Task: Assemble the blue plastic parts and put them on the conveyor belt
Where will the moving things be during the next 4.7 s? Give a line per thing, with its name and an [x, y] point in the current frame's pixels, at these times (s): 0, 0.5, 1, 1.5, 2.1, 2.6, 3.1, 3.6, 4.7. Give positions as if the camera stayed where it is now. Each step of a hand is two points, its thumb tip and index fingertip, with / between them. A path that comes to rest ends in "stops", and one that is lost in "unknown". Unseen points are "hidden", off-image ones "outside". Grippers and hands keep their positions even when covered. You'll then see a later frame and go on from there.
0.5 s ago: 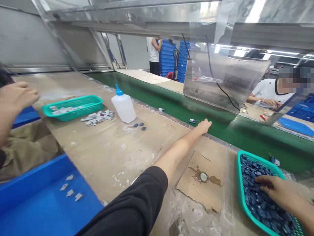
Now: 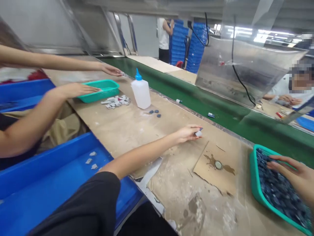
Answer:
gray and blue plastic body: [199, 133] [197, 138] [199, 141] [200, 145] [200, 149] [197, 149] [200, 150] [213, 157] [256, 181]
small dark blue plastic cap: hidden [220, 158] [221, 161] [215, 164] [217, 162] [201, 148] [205, 149] [221, 159] [263, 184]
left hand: [202, 131]/[204, 129] [201, 143]/[203, 138] [203, 146]/[204, 142] [203, 153]/[205, 145] [203, 157]/[204, 148] [200, 154]/[203, 149] [203, 154]/[204, 150] [215, 161]/[224, 156] [247, 178]/[256, 174]

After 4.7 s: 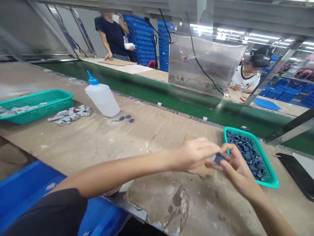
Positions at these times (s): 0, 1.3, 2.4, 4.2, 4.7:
gray and blue plastic body: [214, 158] [242, 130] stops
small dark blue plastic cap: [219, 159] [245, 132] stops
gray and blue plastic body: [205, 119] [181, 138] [178, 143] [177, 112] [177, 112]
small dark blue plastic cap: hidden [216, 147] [187, 148] [181, 113] [181, 113]
gray and blue plastic body: [160, 104] [160, 104] [160, 104] [160, 104] [166, 116]
left hand: [213, 158]/[220, 152] [183, 143]/[183, 134] [184, 149]/[185, 140] [200, 119]/[203, 114] [212, 124]/[215, 125]
right hand: [220, 160]/[221, 152] [218, 149]/[219, 146] [195, 148]/[202, 144] unknown

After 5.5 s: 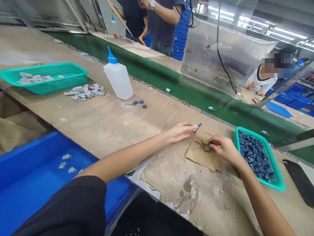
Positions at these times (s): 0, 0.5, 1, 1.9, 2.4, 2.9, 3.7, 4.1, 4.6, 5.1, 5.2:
gray and blue plastic body: [197, 127] [195, 130] [197, 138] [203, 145] [207, 162] [204, 166] [216, 158] [225, 137] [234, 115] stops
small dark blue plastic cap: [210, 144] [207, 148] [203, 139] [207, 144] [212, 163] [209, 167] [221, 159] [228, 139] [236, 118] stops
gray and blue plastic body: [168, 90] [168, 90] [168, 90] [168, 90] [168, 90] [168, 90] [168, 90] [193, 101] [210, 108] [194, 120] [196, 122]
left hand: [196, 128]/[194, 126] [199, 138]/[199, 130] [198, 143]/[203, 136] [201, 145]/[208, 143] [212, 162]/[217, 152] [210, 163]/[217, 155] [212, 157]/[221, 154] [224, 118]/[224, 114] [214, 111]/[213, 109] [195, 119]/[195, 120] [197, 122]/[196, 123]
right hand: [211, 145]/[209, 143] [210, 148]/[213, 145] [205, 140]/[215, 138] [204, 145]/[215, 149] [217, 157]/[215, 142] [214, 162]/[217, 152] [218, 156]/[217, 146] [260, 150]/[254, 145] [252, 150]/[250, 150] unknown

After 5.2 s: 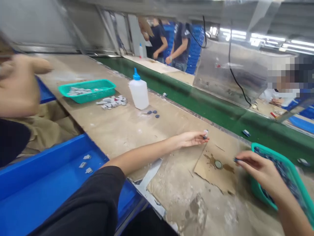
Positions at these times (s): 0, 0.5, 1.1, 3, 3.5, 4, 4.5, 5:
white squeeze bottle with blue nozzle: [139, 93] [139, 93] [139, 93] [138, 94] [151, 95] [194, 149] [193, 150] [196, 152]
gray and blue plastic body: [206, 134] [211, 144] [213, 155] [225, 127] stops
small dark blue plastic cap: [236, 160] [220, 164] [223, 158] [228, 128] stops
left hand: [207, 134]/[206, 135] [212, 152]/[212, 145] [215, 162]/[216, 155] [143, 97]/[126, 87] [152, 105]/[146, 95] [182, 155]/[190, 142] [180, 154]/[186, 143] [182, 154]/[188, 144]
right hand: [239, 162]/[237, 161] [225, 164]/[224, 169] [225, 159]/[238, 160] unknown

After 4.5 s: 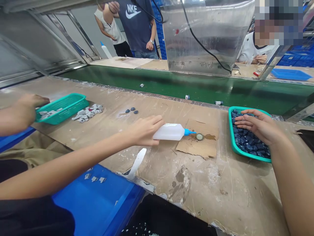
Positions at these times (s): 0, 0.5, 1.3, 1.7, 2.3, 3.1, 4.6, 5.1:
white squeeze bottle with blue nozzle: [169, 132] [171, 133] [168, 126] [110, 108] [93, 109] stops
gray and blue plastic body: [187, 97] [187, 97] [187, 97] [187, 97] [187, 97] hidden [179, 113] [182, 117]
left hand: [157, 139]/[162, 128] [158, 138]/[163, 128] [158, 136]/[161, 123] [120, 118]/[105, 110] [155, 116]/[152, 103] [220, 98]/[223, 97] [184, 118]/[185, 112] [187, 122]/[189, 116]
right hand: [242, 116]/[242, 114] [241, 116]/[242, 114] [246, 117]/[246, 115] [243, 135]/[240, 131] [243, 130]/[241, 129] [239, 124]/[235, 121] [200, 134]/[198, 133] [198, 131]/[202, 128]

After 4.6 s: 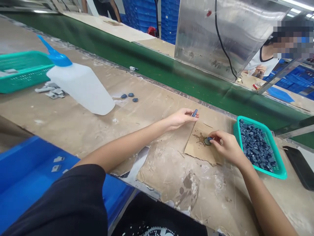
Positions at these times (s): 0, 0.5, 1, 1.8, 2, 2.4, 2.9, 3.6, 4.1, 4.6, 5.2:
gray and blue plastic body: [195, 114] [197, 120] [202, 123] [209, 127] [224, 124] [207, 96] [239, 108] stops
small dark blue plastic cap: [209, 140] [212, 138] [210, 138] [215, 128] [229, 125] [234, 118] [241, 109] stops
gray and blue plastic body: [187, 111] [187, 111] [187, 111] [187, 111] [187, 111] [187, 111] [191, 111] [197, 112] [200, 114] [201, 118] [206, 125]
small dark blue plastic cap: hidden hidden hidden hidden hidden hidden hidden hidden [267, 130] [224, 132] [215, 134]
left hand: [197, 120]/[199, 114] [201, 125]/[203, 119] [205, 129]/[205, 123] [211, 136]/[203, 127] [222, 129]/[217, 120] [203, 99]/[204, 95] [191, 117]/[194, 111] [199, 117]/[199, 112] [203, 118]/[202, 114] [203, 124]/[205, 118] [207, 133]/[208, 125]
right hand: [212, 140]/[209, 138] [213, 138]/[216, 135] [214, 137]/[218, 135] [214, 132]/[226, 133] [225, 127]/[232, 126] [250, 142]/[246, 137] [249, 140]/[243, 136] [251, 143]/[247, 142] [267, 126]/[265, 125] [225, 134]/[224, 131] [215, 135]/[220, 133]

